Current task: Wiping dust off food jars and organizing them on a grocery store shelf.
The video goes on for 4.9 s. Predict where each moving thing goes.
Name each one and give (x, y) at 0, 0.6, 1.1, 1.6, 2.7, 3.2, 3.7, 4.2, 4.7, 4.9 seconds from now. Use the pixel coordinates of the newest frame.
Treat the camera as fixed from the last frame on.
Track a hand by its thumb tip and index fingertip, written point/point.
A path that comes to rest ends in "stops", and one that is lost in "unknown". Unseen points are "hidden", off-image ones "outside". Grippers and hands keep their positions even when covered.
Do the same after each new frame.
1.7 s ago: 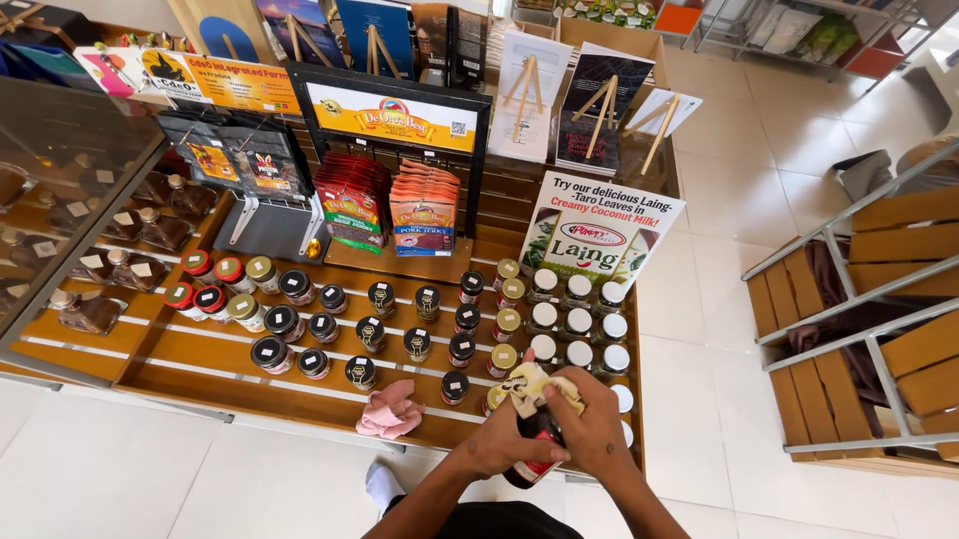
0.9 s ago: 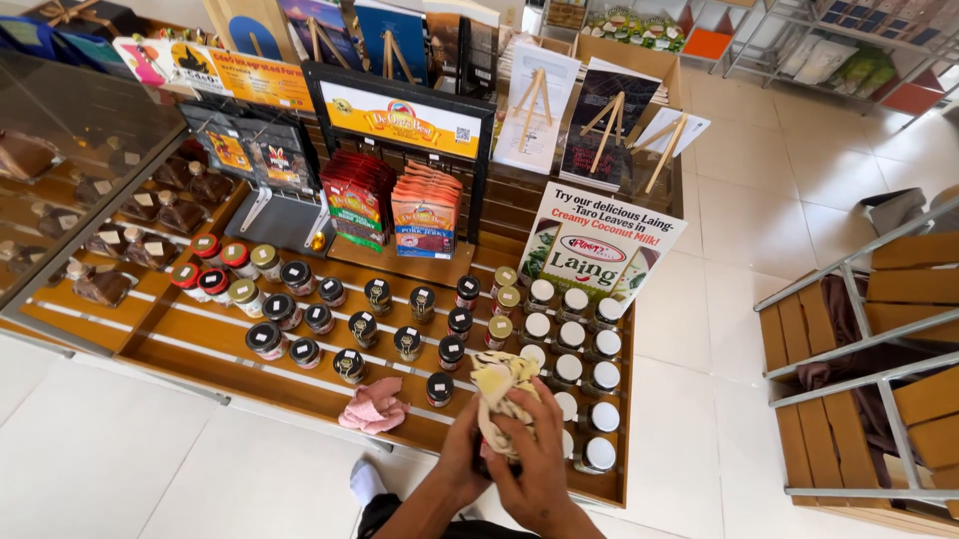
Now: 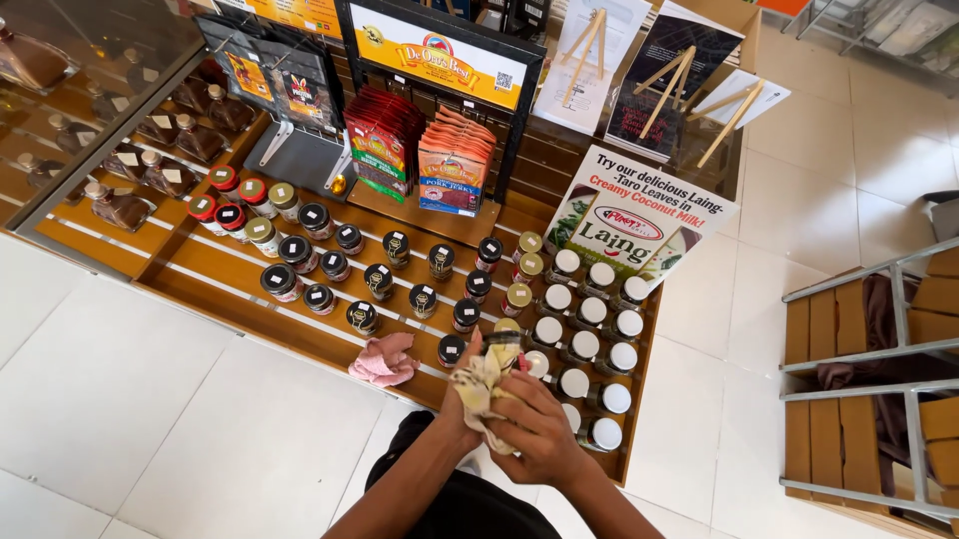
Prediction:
dark jar with black lid and red label: (502, 367) (480, 308) (489, 273) (501, 253) (497, 219) (508, 229) (514, 208) (515, 218) (515, 230) (513, 231)
pale yellow patterned cloth: (484, 389) (461, 344) (503, 285) (512, 261) (503, 230) (507, 226) (521, 221) stops
left hand: (475, 336)/(513, 352) (458, 283)/(492, 307) (495, 293)/(488, 253) (492, 257)/(501, 263) (480, 225)/(484, 223) (497, 247)/(500, 245) (494, 235)/(505, 247) (491, 230)/(515, 246) stops
right hand: (488, 433)/(486, 418) (459, 345)/(479, 351) (482, 266)/(488, 256) (498, 244)/(506, 236) (495, 224)/(501, 201) (499, 224)/(502, 201) (515, 222)/(516, 198) (518, 233)/(513, 210) (521, 242)/(514, 223) (522, 241)/(514, 224)

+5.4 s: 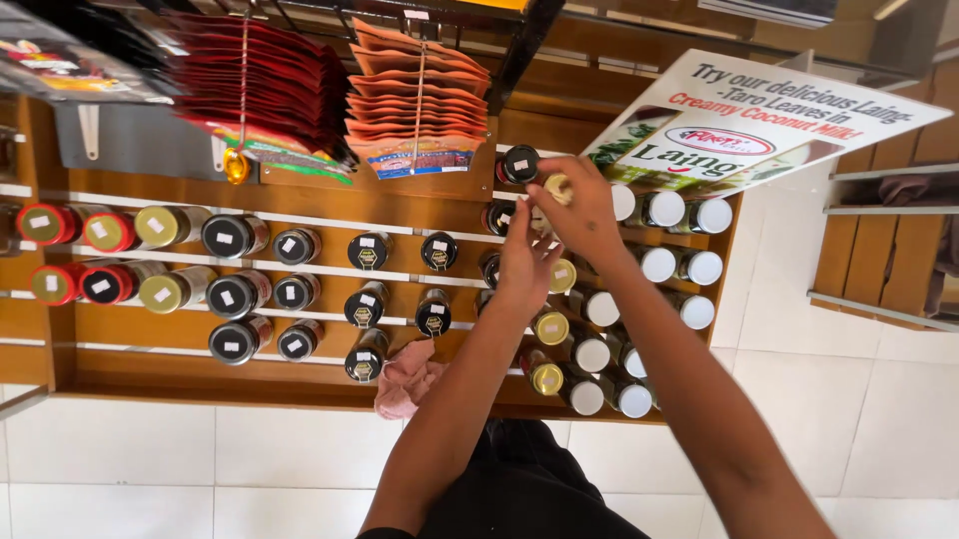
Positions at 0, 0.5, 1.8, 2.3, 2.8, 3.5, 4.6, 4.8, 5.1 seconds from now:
pale yellow patterned cloth: (551, 199) (529, 446) (299, 387) (314, 366) (314, 366) (345, 366) (449, 382) stops
pink cloth: (405, 379) (405, 379) (388, 361) (399, 382) (488, 436) (419, 420) (523, 428) (526, 423) (532, 432)
left hand: (518, 210)/(536, 202) (497, 401)/(532, 394) (310, 391)/(285, 365) (326, 428)/(302, 407) (465, 418)/(468, 402) (380, 415)/(360, 396) (525, 389)/(547, 356) (527, 383)/(551, 356) (533, 393)/(548, 362)
right hand: (535, 197)/(540, 172) (526, 474)/(520, 438) (368, 421)/(364, 381) (398, 410)/(404, 389) (515, 417)/(493, 404) (412, 420)/(411, 400) (520, 442)/(539, 416) (521, 441)/(550, 411) (532, 449)/(546, 431)

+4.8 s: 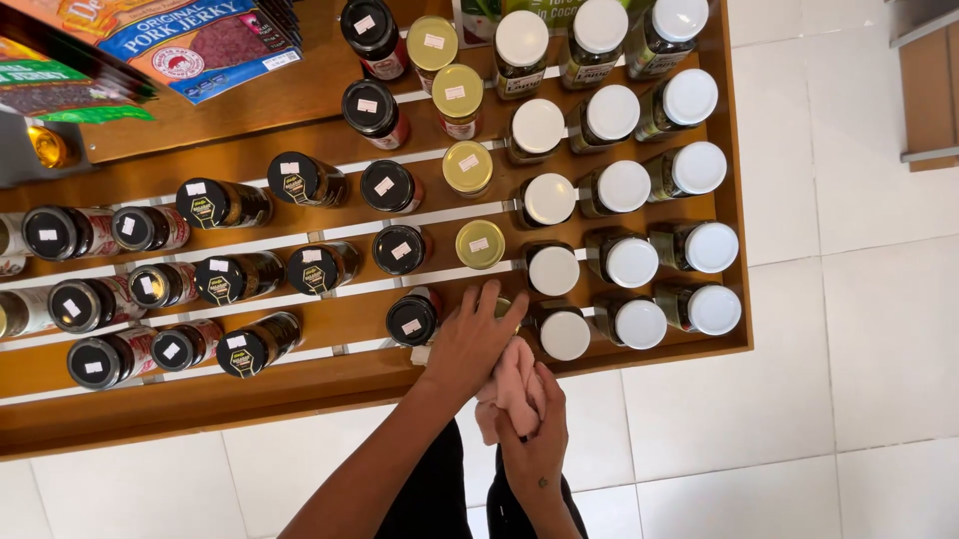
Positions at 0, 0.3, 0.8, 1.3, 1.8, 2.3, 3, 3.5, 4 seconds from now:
pink cloth: (511, 388) (520, 398) (482, 311) (505, 293) (508, 291) (505, 284) (454, 409) stops
gold-lidded jar with red label: (502, 310) (493, 316) (382, 368) (410, 364) (415, 351) (424, 346) (471, 291) (486, 283) (494, 281)
left hand: (499, 335)/(519, 292) (498, 345)/(505, 299) (399, 390)/(369, 346) (427, 389)/(421, 340) (430, 377)/(432, 331) (437, 372)/(441, 326) (472, 320)/(493, 272) (488, 306)/(508, 263) (508, 302)/(514, 251)
right hand: (502, 412)/(538, 366) (522, 420)/(533, 394) (462, 348)/(456, 288) (444, 327)/(473, 271) (466, 328)/(479, 270) (468, 326)/(468, 272) (468, 439)/(468, 409) stops

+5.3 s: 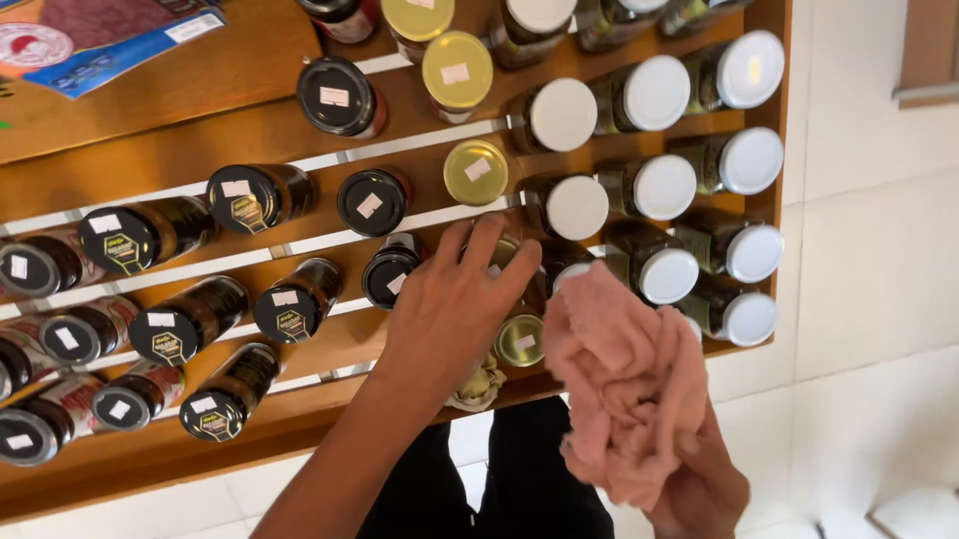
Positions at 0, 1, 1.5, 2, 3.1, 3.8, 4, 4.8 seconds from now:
pink cloth: (625, 382) (457, 240) (455, 266) (635, 319) (599, 255) (545, 173) (535, 159) (441, 173)
gold-lidded jar with red label: (502, 255) (385, 386) (385, 394) (482, 272) (477, 229) (480, 236) stops
gold-lidded jar with red label: (477, 171) (477, 171) (477, 171) (477, 171) (477, 171) (464, 137) (450, 130) (352, 250)
left hand: (492, 289)/(525, 246) (432, 418)/(400, 346) (417, 414)/(389, 357) (474, 301)/(494, 242) (491, 280)/(499, 229) (460, 193)/(470, 133) (440, 185)/(456, 122) (370, 362)/(347, 241)
right hand: (688, 425)/(654, 357) (467, 241)/(465, 235) (484, 272)/(445, 257) (669, 335)/(686, 278) (616, 269)/(624, 217) (564, 187)/(574, 141) (543, 162)/(552, 121) (467, 198)/(456, 177)

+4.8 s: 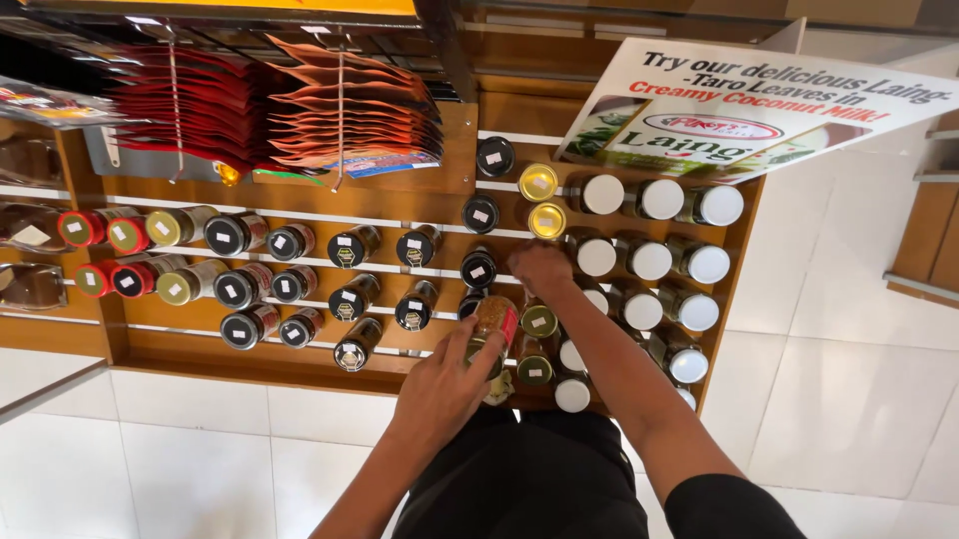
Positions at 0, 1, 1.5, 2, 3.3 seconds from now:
pink cloth: (520, 266) (590, 357) (660, 424) (634, 400) (653, 361)
gold-lidded jar with red label: (490, 332) (533, 281) (536, 269) stops
left hand: (483, 383)/(495, 334) (515, 306)/(537, 276) (525, 288)/(542, 262) (552, 300)/(555, 250) (541, 243)/(555, 210)
right hand: (532, 287)/(528, 272) (601, 386)/(609, 365) (672, 439)/(682, 423) (643, 416)/(656, 402) (662, 374)/(681, 353)

